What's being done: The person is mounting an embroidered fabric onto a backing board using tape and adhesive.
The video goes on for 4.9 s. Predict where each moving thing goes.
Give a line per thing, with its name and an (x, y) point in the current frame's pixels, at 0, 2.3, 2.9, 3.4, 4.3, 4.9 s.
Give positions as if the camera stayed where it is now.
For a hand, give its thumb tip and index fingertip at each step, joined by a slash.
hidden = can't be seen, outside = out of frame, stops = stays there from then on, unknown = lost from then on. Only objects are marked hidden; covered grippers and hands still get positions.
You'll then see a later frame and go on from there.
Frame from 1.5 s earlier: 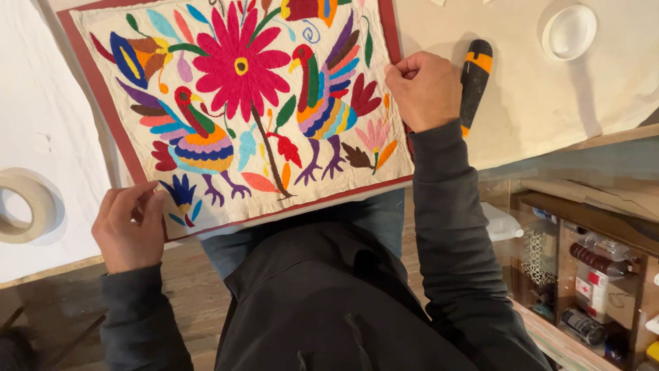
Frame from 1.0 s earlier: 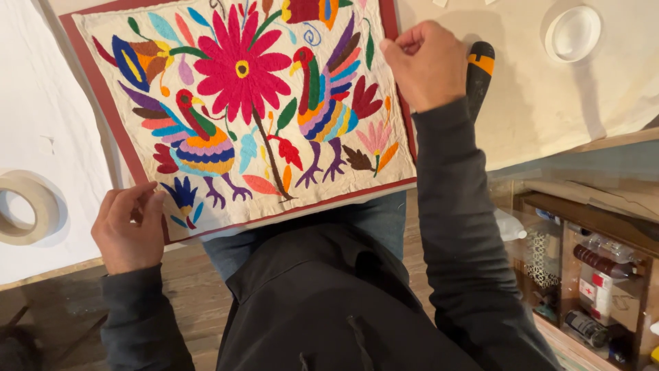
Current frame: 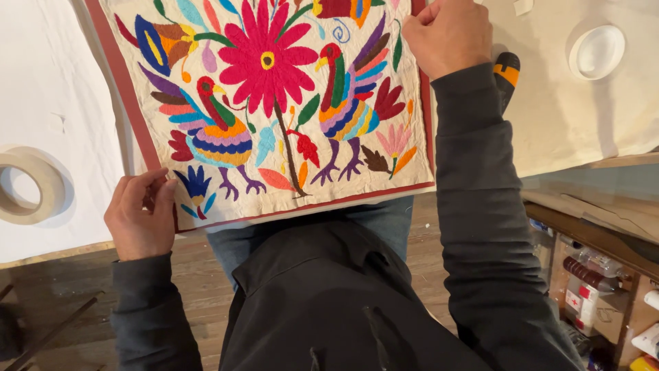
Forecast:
colorful embroidered fabric: (272, 93) (266, 83) (270, 84) (261, 81) (323, 61) (215, 104)
left hand: (172, 182)/(163, 173) (389, 93)/(408, 60) (395, 110)/(415, 79) (403, 125)/(408, 66) (308, 188)/(292, 150) (146, 222)/(127, 214)
right hand: (415, 21)/(422, 28) (411, 23)/(413, 27) (418, 30)/(422, 26) (409, 28)/(423, 27) (448, 22)/(462, 26) (233, 170)/(206, 144)

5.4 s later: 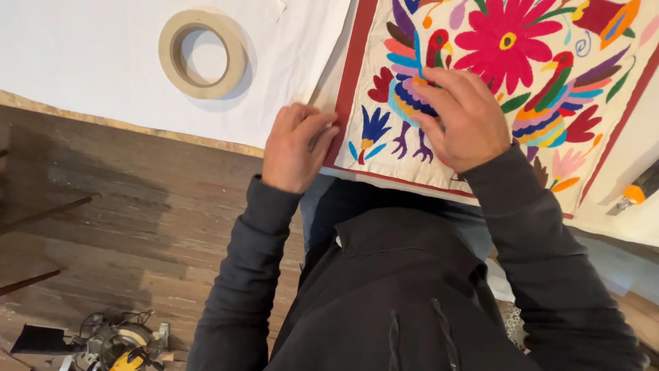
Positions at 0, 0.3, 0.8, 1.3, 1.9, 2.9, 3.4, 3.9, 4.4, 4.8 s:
colorful embroidered fabric: (499, 68) (499, 68) (499, 68) (499, 68) (508, 58) (501, 59) (503, 63) (501, 65) (503, 59) (503, 59)
left hand: (332, 130)/(333, 118) (342, 107)/(342, 85) (337, 107)/(341, 79) (348, 89)/(349, 64) (375, 40)/(362, 42) (368, 55)/(355, 29) (363, 61)/(355, 21) (364, 66)/(356, 22) (365, 66)/(364, 24) (373, 71)/(376, 37)
right hand: (417, 116)/(417, 86) (388, 131)/(384, 85) (381, 83)/(383, 27) (407, 60)/(416, 17) (393, 62)/(427, 52) (386, 50)/(413, 48) (372, 27)/(402, 32) (370, 32)/(397, 32) (405, 35)/(435, 37) (523, 129)/(569, 98)

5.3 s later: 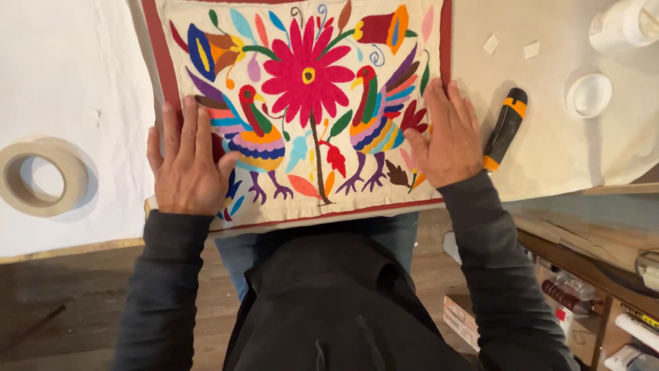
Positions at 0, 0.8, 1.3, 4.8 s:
colorful embroidered fabric: (311, 101) (308, 122) (305, 117) hidden
dark red backing board: (171, 93) (172, 138) (172, 134) (157, 108)
left hand: (239, 154)/(198, 112) (203, 232)/(183, 211) (212, 233)/(190, 213) unknown
right hand: (406, 134)/(430, 88) (445, 197)/(455, 179) (437, 204)/(449, 186) unknown

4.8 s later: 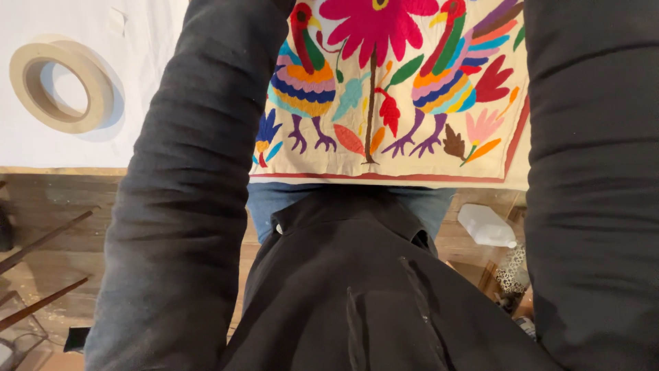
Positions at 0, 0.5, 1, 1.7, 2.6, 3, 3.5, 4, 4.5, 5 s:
roll of beige tape: (62, 87) (62, 87) (62, 87) (62, 87) (183, 100) (339, 175) (353, 196) (303, 220) (349, 189) (364, 184)
black and orange utility knife: (587, 119) (587, 119) (587, 119) (587, 119) (587, 119) (587, 119) (587, 119) (587, 119) (584, 132) (472, 178)

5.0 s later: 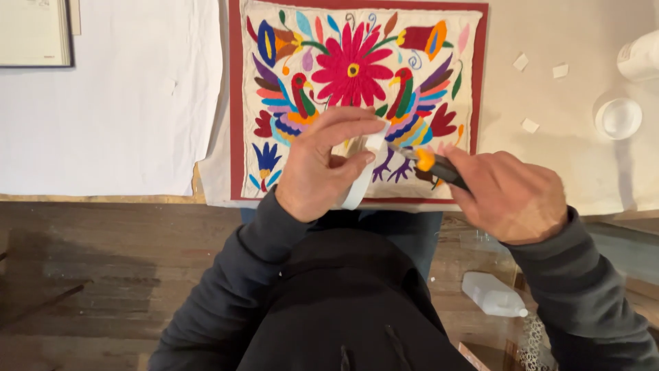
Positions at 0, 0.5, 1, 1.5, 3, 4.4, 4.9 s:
roll of beige tape: (359, 171) (352, 171) (348, 167) (345, 167) (150, 166) stops
black and orange utility knife: (445, 170) (426, 165) (407, 162) (400, 160) (569, 156) (555, 170) (555, 170)
small white strip of tape: hidden hidden hidden hidden hidden (370, 181) (379, 164)
left hand: (369, 153)/(385, 121) (366, 153)/(380, 121) (360, 149)/(371, 118) (358, 148)/(369, 116) (184, 151)/(179, 121) (350, 184)/(369, 162) (354, 172)/(377, 144)
right hand: (459, 177)/(450, 142) (447, 185)/(434, 141) (430, 187)/(422, 146) (421, 185)/(415, 145) (567, 181)/(579, 171) (383, 186)/(385, 180) (383, 181)/(389, 176)

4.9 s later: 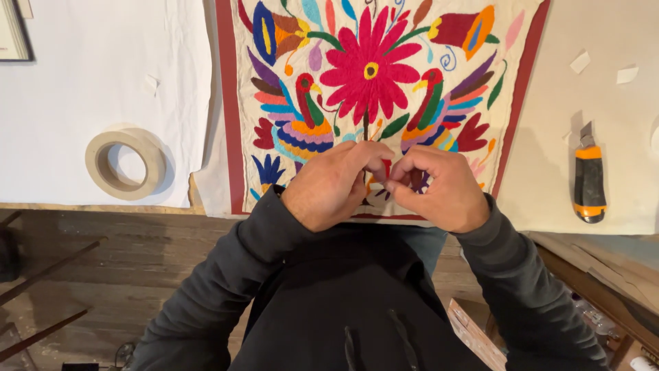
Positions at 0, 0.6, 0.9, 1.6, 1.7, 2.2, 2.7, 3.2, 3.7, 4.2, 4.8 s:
colorful embroidered fabric: (369, 99) (369, 99) (365, 84) (366, 78) (367, 77) (368, 71) (368, 70) (368, 74) (367, 75) (364, 79) (378, 83)
small white strip of tape: (388, 181) (435, 84) (449, 44) outside outside outside outside outside outside hidden hidden
left hand: (357, 182)/(388, 155) (359, 10)/outside (361, 7)/outside (355, 4)/outside (358, 6)/outside (356, 8)/outside (358, 7)/(361, 1) (359, 10)/(362, 2) (357, 12)/(360, 2) (355, 12)/(360, 2) (363, 10)/(368, 4)
right hand: (391, 188)/(398, 182) (448, 98)/(451, 94) (462, 62)/(466, 64) outside outside outside outside/(405, 7) outside/(411, 2) outside (374, 6)/(403, 4) (617, 158)/(644, 156)

